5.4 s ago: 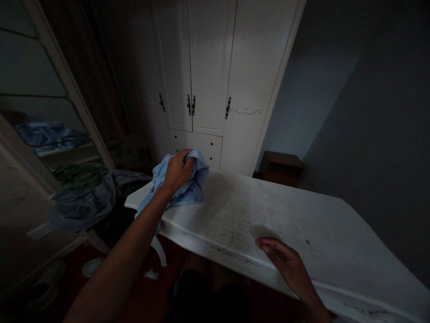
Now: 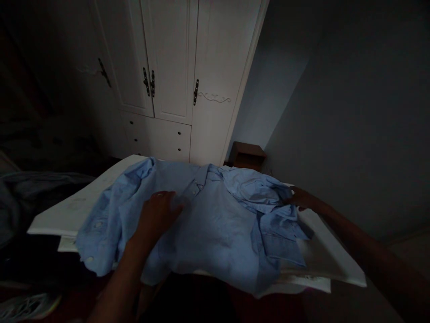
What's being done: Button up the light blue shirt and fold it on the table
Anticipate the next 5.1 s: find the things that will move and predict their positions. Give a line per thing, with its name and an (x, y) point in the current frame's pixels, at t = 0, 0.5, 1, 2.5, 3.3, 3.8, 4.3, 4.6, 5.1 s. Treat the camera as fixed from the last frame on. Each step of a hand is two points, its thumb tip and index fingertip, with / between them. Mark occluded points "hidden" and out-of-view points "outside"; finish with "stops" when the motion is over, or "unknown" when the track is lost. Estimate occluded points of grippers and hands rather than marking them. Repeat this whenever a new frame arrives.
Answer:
light blue shirt: (202, 220) (196, 219) (195, 217) (217, 224) (217, 219) (217, 217) (216, 218) (216, 220) (218, 225)
right hand: (283, 200)/(282, 192) (306, 175)/(302, 169) (281, 215)/(274, 208) (239, 177)/(228, 164) (230, 165)/(229, 167) (223, 158)/(220, 158) (231, 209)/(223, 202) (259, 289)/(249, 267) (297, 286)/(289, 275)

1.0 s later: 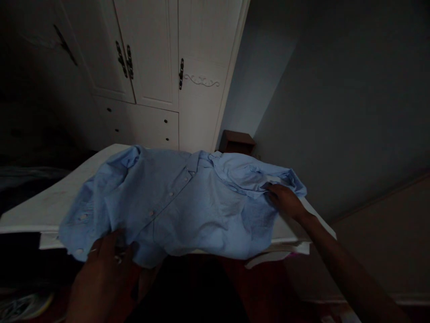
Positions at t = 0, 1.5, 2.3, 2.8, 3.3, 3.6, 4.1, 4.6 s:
light blue shirt: (188, 202) (210, 207) (210, 203) (210, 201) (209, 200) (209, 202) (211, 206) (209, 207)
left hand: (131, 244)/(129, 235) (189, 172)/(200, 170) (203, 148)/(199, 143) (204, 161)/(203, 159) (201, 203)/(203, 196) (178, 242)/(181, 238) (185, 244)/(190, 231) (164, 252)/(164, 239)
right hand: (269, 194)/(263, 189) (229, 162)/(219, 150) (221, 151)/(220, 153) (213, 144)/(211, 144) (224, 192)/(215, 185) (251, 256)/(241, 240) (283, 250)/(276, 243) (243, 303)/(229, 284)

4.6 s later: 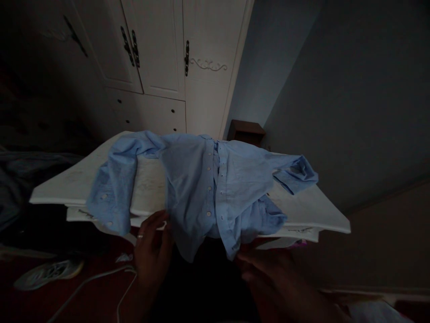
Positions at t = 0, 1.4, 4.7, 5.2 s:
light blue shirt: (214, 188) (214, 200) stops
left hand: (170, 226)/(170, 216) (144, 240)/(146, 244) unknown
right hand: (244, 276)/(232, 259) (288, 238)/(284, 223) (212, 147)/(212, 147) (221, 143)/(218, 137)

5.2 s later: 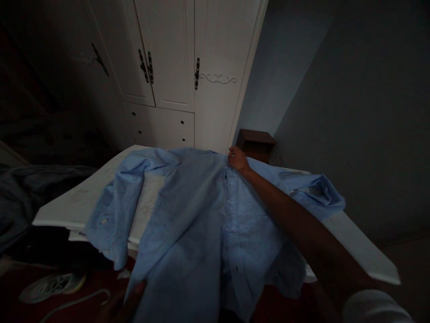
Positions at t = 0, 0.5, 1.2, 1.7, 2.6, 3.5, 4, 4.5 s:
right hand: (230, 159)/(226, 151) (239, 224)/(223, 225) (232, 232)/(226, 235) (229, 242)/(224, 243) (234, 225)/(212, 218) (231, 287)/(242, 277) (234, 279)/(234, 288) (236, 267)/(236, 273)

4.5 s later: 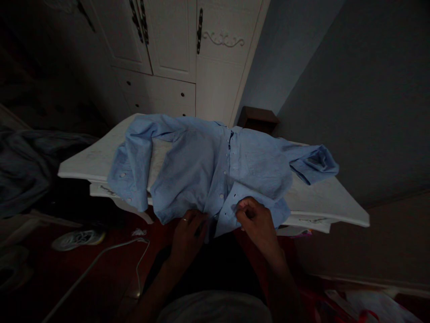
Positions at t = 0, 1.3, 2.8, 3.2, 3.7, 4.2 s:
left hand: (203, 221)/(208, 218) (213, 222)/(212, 224) (223, 186)/(220, 189) (226, 191)/(222, 195) (226, 205)/(227, 199) (226, 209)/(228, 209)
right hand: (239, 210)/(239, 214) (241, 207)/(223, 201) (243, 202)/(237, 203) (255, 226)/(255, 239) (245, 213)/(245, 226) (258, 232)/(268, 246)

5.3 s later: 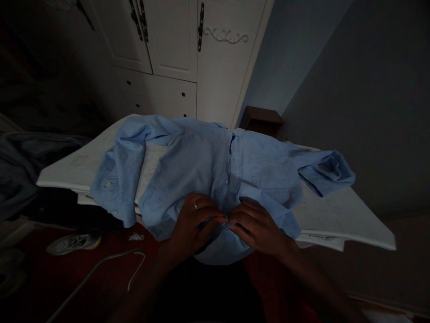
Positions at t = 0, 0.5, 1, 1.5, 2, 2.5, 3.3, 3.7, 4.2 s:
left hand: (223, 220)/(224, 219) (222, 228)/(226, 224) (224, 228)/(229, 224) (227, 229)/(235, 228) (226, 232)/(236, 232) (222, 234)/(232, 233) (226, 237)/(231, 230) (224, 232)/(229, 228) (224, 230)/(228, 226)
right hand: (230, 226)/(230, 227) (235, 231)/(233, 232) (241, 231)/(232, 233) (249, 234)/(240, 237) (243, 231)/(236, 239) (237, 230)/(230, 232) (228, 231)/(225, 230) (229, 229)/(225, 229) (230, 224)/(226, 226)

